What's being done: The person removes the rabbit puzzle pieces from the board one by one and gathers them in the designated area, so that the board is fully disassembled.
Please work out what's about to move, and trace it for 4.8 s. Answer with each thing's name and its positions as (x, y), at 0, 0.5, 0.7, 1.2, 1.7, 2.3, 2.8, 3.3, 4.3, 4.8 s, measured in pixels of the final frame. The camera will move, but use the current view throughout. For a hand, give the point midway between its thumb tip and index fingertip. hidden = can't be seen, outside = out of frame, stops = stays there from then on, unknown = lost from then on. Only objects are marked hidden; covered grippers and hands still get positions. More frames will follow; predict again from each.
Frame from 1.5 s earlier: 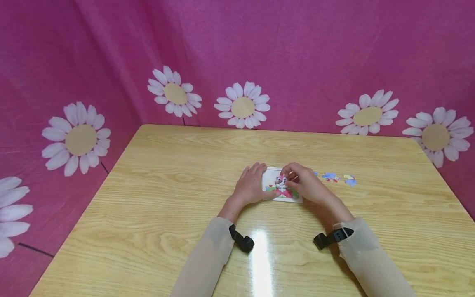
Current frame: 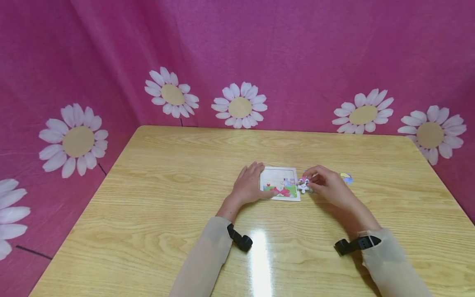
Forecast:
rabbit face puzzle piece: (304, 185) (316, 187) (321, 189) (333, 189) (333, 190) (332, 190) (332, 190) hidden hidden hidden
right hand: (305, 179) (318, 182) (323, 183) (333, 183) (335, 183) (334, 184) (332, 183) (319, 182) (289, 181) (289, 180)

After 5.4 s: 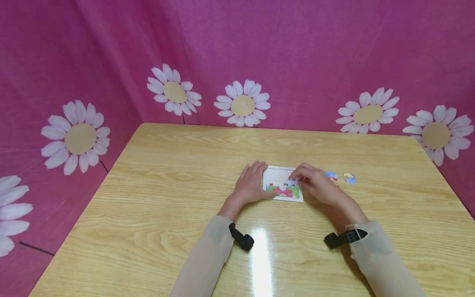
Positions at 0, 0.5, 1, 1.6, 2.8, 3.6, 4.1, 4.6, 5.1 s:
light blue and lilac puzzle piece: (292, 182) (294, 181) (304, 184) (320, 186) (351, 190) stops
right hand: (295, 179) (296, 177) (305, 178) (322, 180) (352, 185) (354, 186) (353, 186) (344, 184) (309, 182)

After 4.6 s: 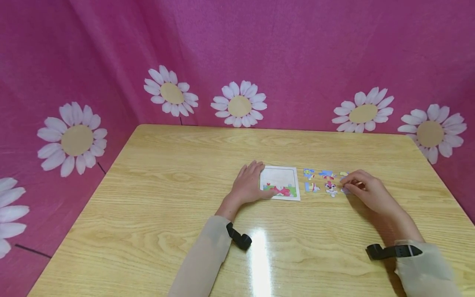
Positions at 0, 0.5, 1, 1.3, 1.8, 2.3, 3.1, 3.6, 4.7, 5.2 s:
green corner puzzle piece with red tab: (267, 187) (267, 187) (267, 187) (267, 187) (269, 189) (269, 188) (269, 188) (269, 187) (293, 192) (305, 197)
right hand: (341, 182) (306, 181) (286, 182) (278, 184) (273, 185) (273, 185) (273, 182) (273, 181) (296, 185) (309, 190)

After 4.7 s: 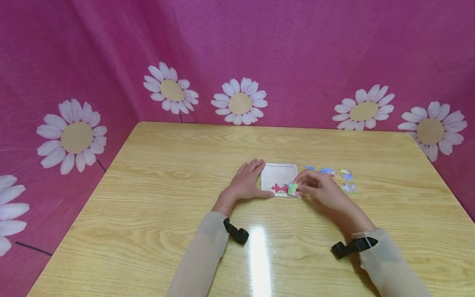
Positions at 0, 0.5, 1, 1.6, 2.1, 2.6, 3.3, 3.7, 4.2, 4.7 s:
green corner puzzle piece with red tab: (294, 190) (305, 195) (315, 200) (315, 201) stops
right hand: (297, 183) (309, 188) (318, 191) (317, 193) (315, 194) (311, 189) (285, 185) stops

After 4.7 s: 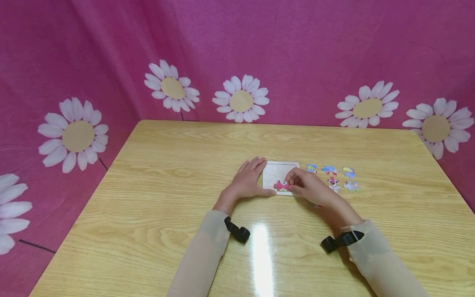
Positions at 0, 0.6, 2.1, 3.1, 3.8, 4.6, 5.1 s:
pink dress puzzle piece: (282, 186) (282, 186) (306, 190) (332, 197) (337, 200) stops
right hand: (288, 183) (289, 182) (314, 185) (338, 192) (343, 195) (343, 196) (334, 191)

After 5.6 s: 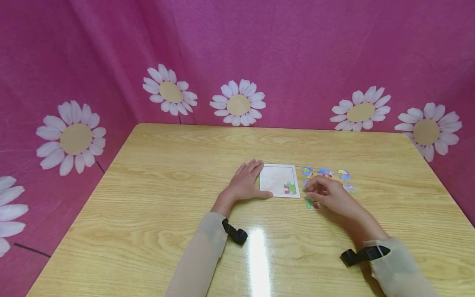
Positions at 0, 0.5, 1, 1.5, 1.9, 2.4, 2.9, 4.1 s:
green corner puzzle piece with pink edge: (290, 189) (290, 189) (290, 189) (290, 188) (289, 188) (292, 189) (301, 190) (334, 197)
right hand: (305, 190) (293, 187) (290, 186) (292, 185) (293, 183) (295, 183) (304, 184) (336, 191)

